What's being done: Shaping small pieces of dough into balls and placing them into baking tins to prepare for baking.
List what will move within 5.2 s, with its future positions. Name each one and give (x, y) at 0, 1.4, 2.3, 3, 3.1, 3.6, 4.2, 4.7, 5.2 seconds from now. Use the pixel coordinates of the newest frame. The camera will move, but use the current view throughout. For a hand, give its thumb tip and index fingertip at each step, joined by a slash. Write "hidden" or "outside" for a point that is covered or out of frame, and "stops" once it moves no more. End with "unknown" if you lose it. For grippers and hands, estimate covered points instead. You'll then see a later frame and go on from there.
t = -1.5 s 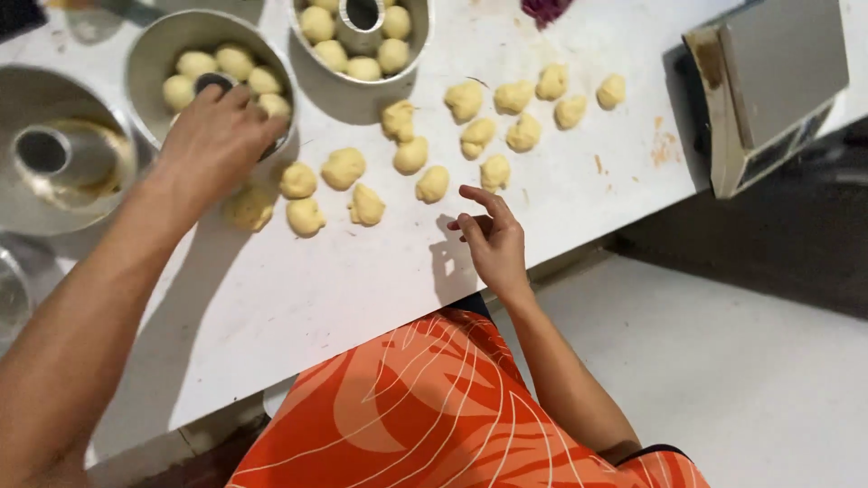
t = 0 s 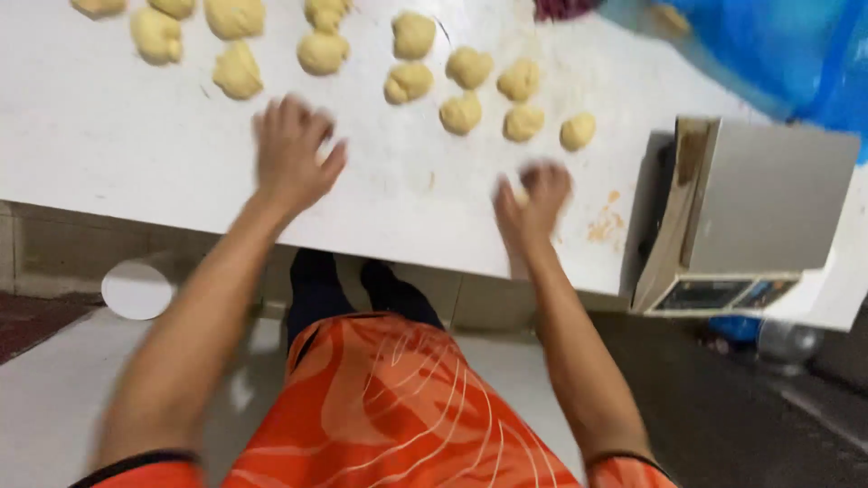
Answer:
yellow dough ball: hidden (406, 262) outside outside outside outside outside stops
yellow dough ball: (522, 194) (496, 203) (496, 203) (496, 203) (496, 203) (496, 203) (494, 201) (472, 214) (152, 146)
left hand: (354, 160)/(331, 149) (410, 266)/(405, 224) outside outside outside outside outside (480, 226)/(499, 193) (125, 154)/(170, 115)
right hand: (496, 198)/(515, 187) (409, 282)/(418, 263) outside outside outside (63, 5)/outside (479, 208)/(522, 197) (475, 229)/(490, 214) (122, 144)/(117, 113)

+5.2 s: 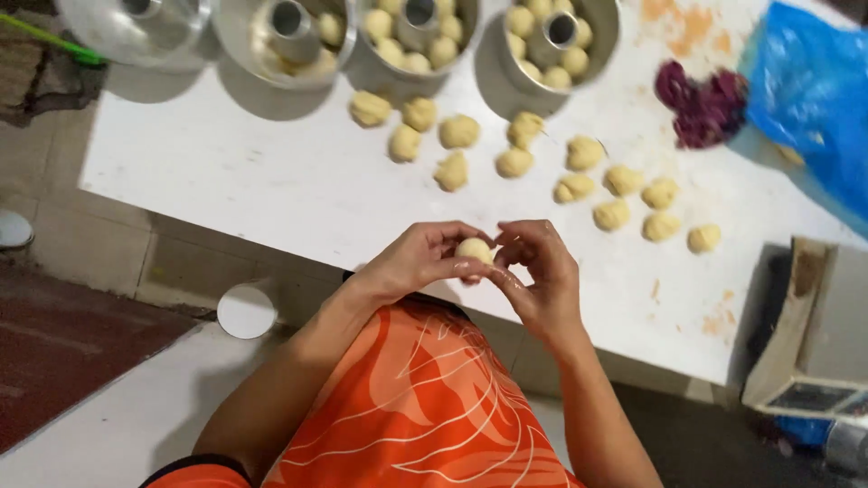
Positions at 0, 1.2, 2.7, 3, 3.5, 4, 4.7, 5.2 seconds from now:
yellow dough ball: (473, 253) (316, 0) stops
yellow dough ball: (404, 142) (411, 143) (446, 258) (437, 247) (476, 307) (323, 201) (291, 123) outside
yellow dough ball: (452, 171) (435, 202) (586, 314) (592, 291) (608, 287) stops
left hand: (482, 265)/(494, 237) (414, 156)/(411, 116) (470, 249)/(464, 245) (457, 257)/(453, 244) (487, 316)/(488, 287) (314, 204)/(336, 175) (279, 124)/(312, 106) outside
right hand: (484, 260)/(494, 244) (436, 190)/(445, 177) (585, 296)/(594, 296) (585, 292)/(600, 285) (493, 317)/(493, 306) (313, 212)/(312, 187) (304, 119)/(293, 106) (440, 193)/(453, 172)

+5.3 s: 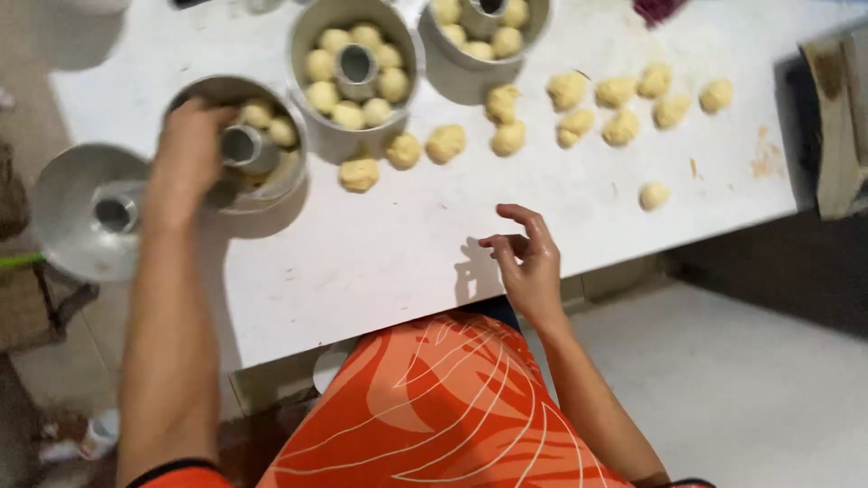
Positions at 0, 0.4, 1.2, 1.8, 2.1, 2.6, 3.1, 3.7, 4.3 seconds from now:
yellow dough ball: (654, 197) (654, 197) (575, 244) (364, 278) (344, 274) (272, 172) (288, 160) stops
yellow dough ball: (358, 174) (358, 174) (358, 174) (358, 174) (358, 174) (358, 174) (358, 174) (418, 208) (467, 235)
yellow dough ball: (403, 150) (403, 150) (403, 150) (403, 150) (403, 150) (403, 150) (402, 155) (532, 176) (635, 193)
left hand: (213, 140)/(240, 113) (378, 149)/(382, 131) (596, 247)/(578, 226) (374, 294)/(363, 252) (350, 298)/(341, 244) (284, 191)/(269, 153) (334, 189)/(343, 162) (536, 213)/(511, 215) (490, 228)/(475, 224)
right hand: (500, 236)/(500, 214) (659, 241)/(668, 227) (601, 255)/(600, 239) (378, 291)/(364, 281) (346, 279)/(336, 270) (395, 230)/(392, 201) (404, 169)/(405, 134) (557, 205)/(571, 196) (628, 198)/(645, 184)

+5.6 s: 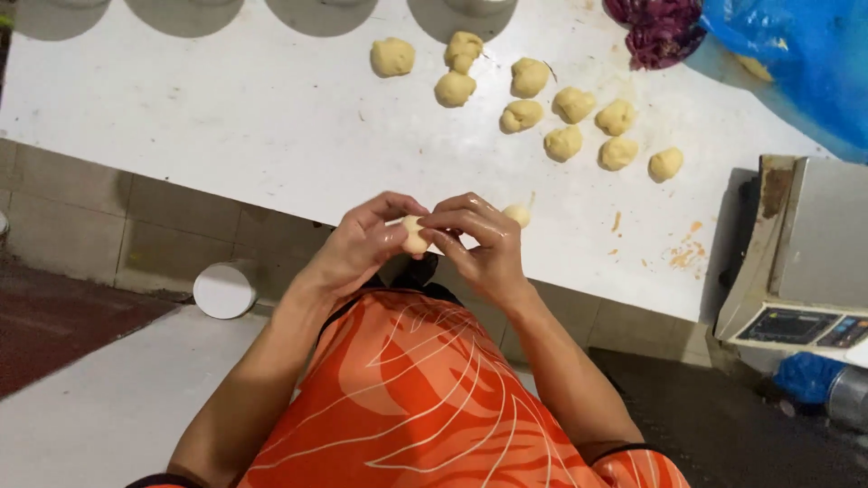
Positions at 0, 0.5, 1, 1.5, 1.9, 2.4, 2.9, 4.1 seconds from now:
yellow dough ball: (414, 236) (318, 190) (133, 55) outside outside outside stops
yellow dough ball: (517, 216) (517, 216) (517, 216) (517, 216) (517, 216) (517, 216) (462, 205) (128, 30)
left hand: (407, 228)/(417, 204) (314, 191)/(329, 161) (143, 64)/(196, 61) (136, 1)/outside outside (466, 219)/(491, 205) (473, 220)/(474, 198) (111, 55)/(168, 23)
right hand: (420, 233)/(418, 225) (310, 203)/(309, 137) (121, 44)/(109, 27) (169, 21)/outside (347, 100)/(356, 65) (517, 260)/(531, 246) (469, 231)/(480, 203) (127, 28)/(118, 16)

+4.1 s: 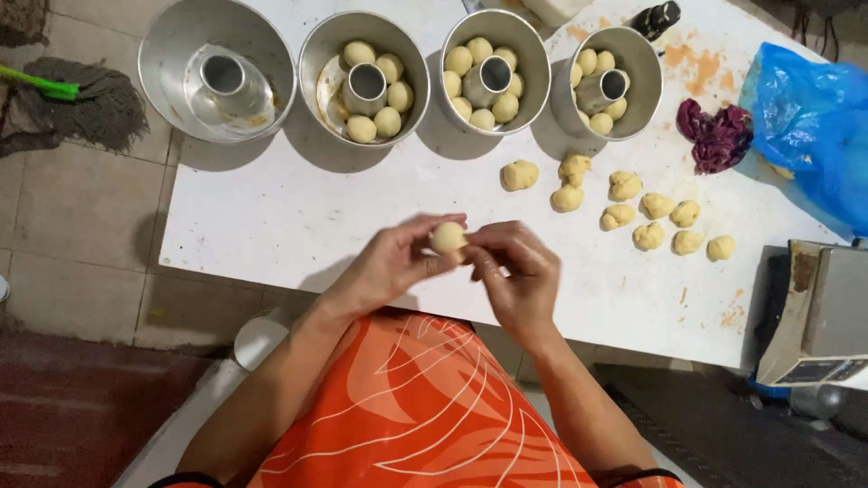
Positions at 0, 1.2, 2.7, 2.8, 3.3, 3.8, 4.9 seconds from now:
yellow dough ball: (449, 239) hidden hidden hidden hidden hidden (329, 85)
yellow dough ball: (519, 175) (519, 175) hidden hidden (501, 253) (596, 343) (400, 235)
yellow dough ball: (567, 198) (567, 198) hidden hidden (661, 297) (643, 303) (643, 303)
left hand: (456, 270)/(466, 224) (332, 89)/(343, 62) (530, 262)/(522, 259) (547, 270)/(540, 268) (519, 256)/(510, 251) (605, 345)/(596, 313) (403, 253)/(415, 220)
right hand: (470, 248)/(470, 243) (525, 247)/(532, 221) (639, 284)/(649, 279) (624, 290)/(625, 283) (648, 292)/(664, 292) (614, 362)/(626, 336) (407, 241)/(409, 229)

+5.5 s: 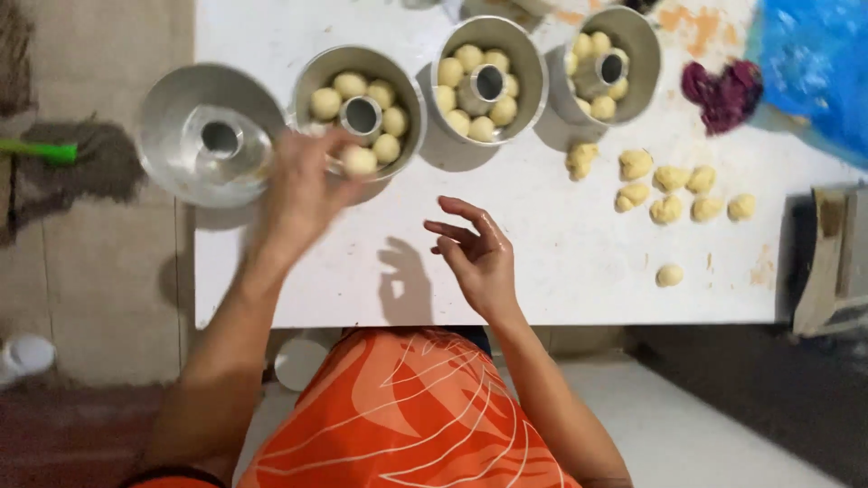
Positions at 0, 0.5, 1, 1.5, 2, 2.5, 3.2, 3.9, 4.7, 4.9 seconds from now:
yellow dough ball: (669, 275) (669, 275) (645, 291) (613, 313) (465, 319) (417, 273) (394, 269) (332, 154) (343, 146) (343, 146)
yellow dough ball: (632, 197) (632, 197) (632, 197) (632, 197) (632, 197) (632, 197) (632, 197) (632, 197) (632, 197) (588, 238)
left hand: (363, 184)/(358, 143) (379, 164)/(374, 149) (677, 288)/(674, 274) (636, 323)/(622, 297) (476, 326)/(484, 289) (428, 282)/(435, 251) (407, 283)/(422, 262) (331, 160)/(328, 142) (493, 224)/(497, 207) (593, 192)/(610, 159)
right hand: (442, 240)/(442, 210) (591, 299)/(594, 286) (671, 352)/(674, 341) (629, 322)/(633, 317) (473, 330)/(475, 306) (424, 286)/(428, 275) (411, 277)/(406, 265) (342, 182)/(361, 175) (612, 207)/(645, 208) (599, 239)/(613, 219)

